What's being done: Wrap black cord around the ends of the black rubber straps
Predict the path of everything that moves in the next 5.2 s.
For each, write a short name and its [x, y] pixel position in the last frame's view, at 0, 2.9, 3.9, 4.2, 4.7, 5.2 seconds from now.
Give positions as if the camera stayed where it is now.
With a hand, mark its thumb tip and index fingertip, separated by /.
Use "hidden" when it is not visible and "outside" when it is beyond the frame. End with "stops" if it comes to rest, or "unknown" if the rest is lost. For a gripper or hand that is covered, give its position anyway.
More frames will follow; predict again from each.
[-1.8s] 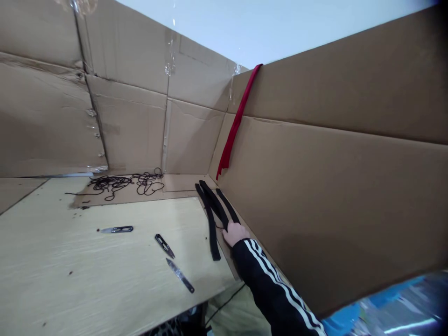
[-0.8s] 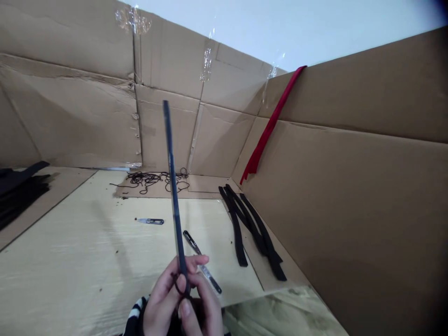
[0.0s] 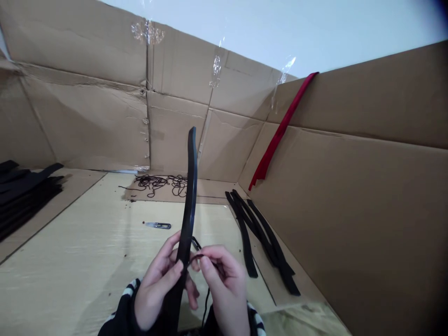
black rubber strap: [184, 250] [174, 277] [175, 283] [175, 284] [178, 306] [165, 298]
length of black cord: [201, 257] [189, 300] [186, 300] [184, 311] [187, 332] [182, 321]
left hand: [184, 257]/[182, 232] [173, 271]/[180, 273] unknown
right hand: [200, 256]/[196, 262] [193, 298]/[189, 301] [192, 296]/[189, 295] [187, 313]/[184, 312] [188, 330]/outside [186, 322]/[183, 322]

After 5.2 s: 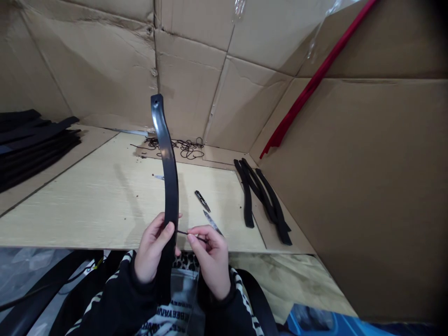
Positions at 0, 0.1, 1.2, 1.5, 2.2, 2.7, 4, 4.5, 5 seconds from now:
black rubber strap: [171, 217] [172, 216] [163, 232] [163, 231] [149, 201] [147, 197] [160, 226] [165, 224] [179, 215]
length of black cord: [185, 233] [184, 233] [186, 242] [181, 237] [175, 209] [170, 211] [162, 235] [165, 236] [176, 218]
left hand: [177, 220]/[178, 219] [176, 220]/[178, 217] [173, 238]/[172, 234] [177, 234]/[173, 230] [171, 207]/[161, 210] [172, 209]/[164, 207] [156, 201]/[175, 210] [163, 202]/[169, 190] unknown
right hand: [188, 234]/[186, 235] [188, 233]/[186, 234] [189, 240]/[185, 241] [180, 234]/[174, 237] [176, 221]/[172, 221] [171, 214]/[177, 216] [164, 236]/[165, 203] [166, 236]/[165, 227] [179, 215]/[184, 211]

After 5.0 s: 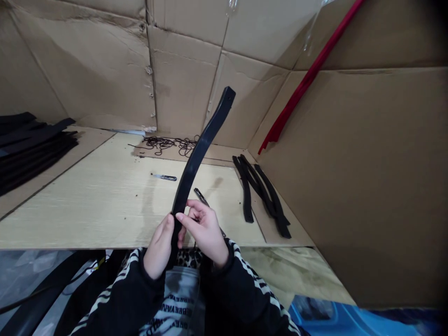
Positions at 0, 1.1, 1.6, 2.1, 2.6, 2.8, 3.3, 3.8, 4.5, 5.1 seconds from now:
black rubber strap: [178, 213] [177, 222] [183, 217] [186, 218] [187, 219] [187, 225] [189, 219] [190, 228] [190, 229] [193, 217]
length of black cord: [175, 216] [174, 236] [178, 228] [181, 229] [184, 230] [184, 236] [189, 222] [190, 230] [186, 237] [190, 224]
right hand: [177, 212]/[182, 208] [177, 236]/[178, 223] [176, 229]/[182, 232] [182, 233]/[187, 234] [189, 229]/[190, 234] [188, 236]/[190, 244] [188, 225]/[185, 221] [192, 228]/[181, 224] [188, 240]/[175, 227] [192, 223]/[198, 230]

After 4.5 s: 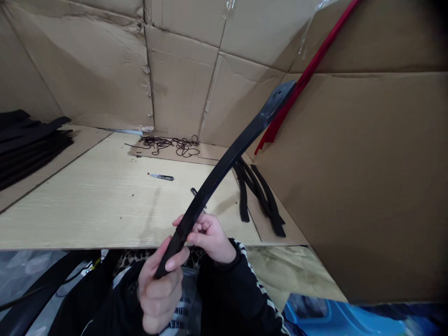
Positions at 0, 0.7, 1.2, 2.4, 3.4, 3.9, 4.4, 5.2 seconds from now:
black rubber strap: [186, 227] [189, 216] [192, 225] [186, 228] [194, 219] [198, 222] [194, 220] [186, 223]
length of black cord: [181, 235] [186, 223] [190, 230] [181, 242] [191, 227] [193, 231] [190, 228] [181, 236]
left hand: [173, 238]/[161, 262] [176, 231]/[189, 246] [175, 240]/[180, 267] [178, 245]/[163, 286] [185, 241]/[177, 275] [183, 237]/[190, 262] [177, 230]/[191, 258] [177, 240]/[173, 276]
right hand: [184, 238]/[171, 225] [188, 221]/[194, 228] [191, 231]/[177, 221] [183, 241]/[181, 235] [193, 224]/[190, 224] [192, 228]/[189, 217] [189, 219]/[197, 226] [185, 227]/[182, 225]

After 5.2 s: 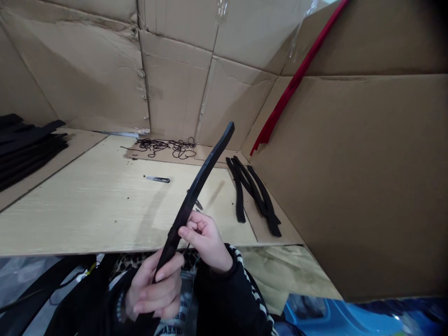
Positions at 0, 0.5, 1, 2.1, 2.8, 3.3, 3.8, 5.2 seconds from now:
left hand: [171, 241]/[167, 278] [172, 242]/[171, 280] [172, 235]/[182, 260] [166, 241]/[163, 278] [176, 238]/[187, 259] [163, 236]/[173, 265] [166, 236]/[176, 264] [172, 233]/[176, 250]
right hand: [178, 227]/[175, 226] [176, 244]/[170, 223] [175, 232]/[183, 231] [178, 246]/[164, 227] [178, 233]/[180, 234] [169, 233]/[171, 231] [179, 230]/[180, 235] [173, 227]/[181, 232]

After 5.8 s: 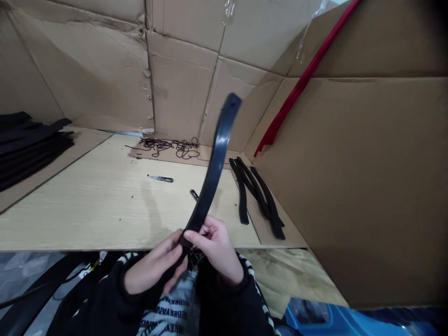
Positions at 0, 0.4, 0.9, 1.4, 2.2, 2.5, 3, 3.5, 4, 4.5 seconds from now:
black rubber strap: [193, 228] [186, 231] [192, 226] [186, 231] [184, 237] [185, 240] [195, 235] [205, 244] [222, 258] [224, 264]
length of black cord: [186, 240] [182, 240] [184, 238] [181, 242] [179, 251] [177, 255] [189, 245] [201, 257] [218, 276] [223, 278]
left hand: [184, 240]/[193, 248] [180, 235]/[176, 269] [180, 231]/[187, 250] [177, 229]/[186, 255] [177, 237]/[178, 272] [172, 233]/[165, 280] [195, 252]/[192, 251] [182, 256]/[183, 302] [205, 272]/[197, 324] [199, 266]/[207, 313]
right hand: [182, 230]/[186, 230] [180, 243]/[178, 230] [182, 232]/[183, 229] [187, 236]/[180, 233] [185, 244]/[184, 241] [184, 253]/[181, 256] [192, 238]/[199, 232] [210, 232]/[202, 239] [233, 236]/[218, 245] [240, 232]/[235, 236]

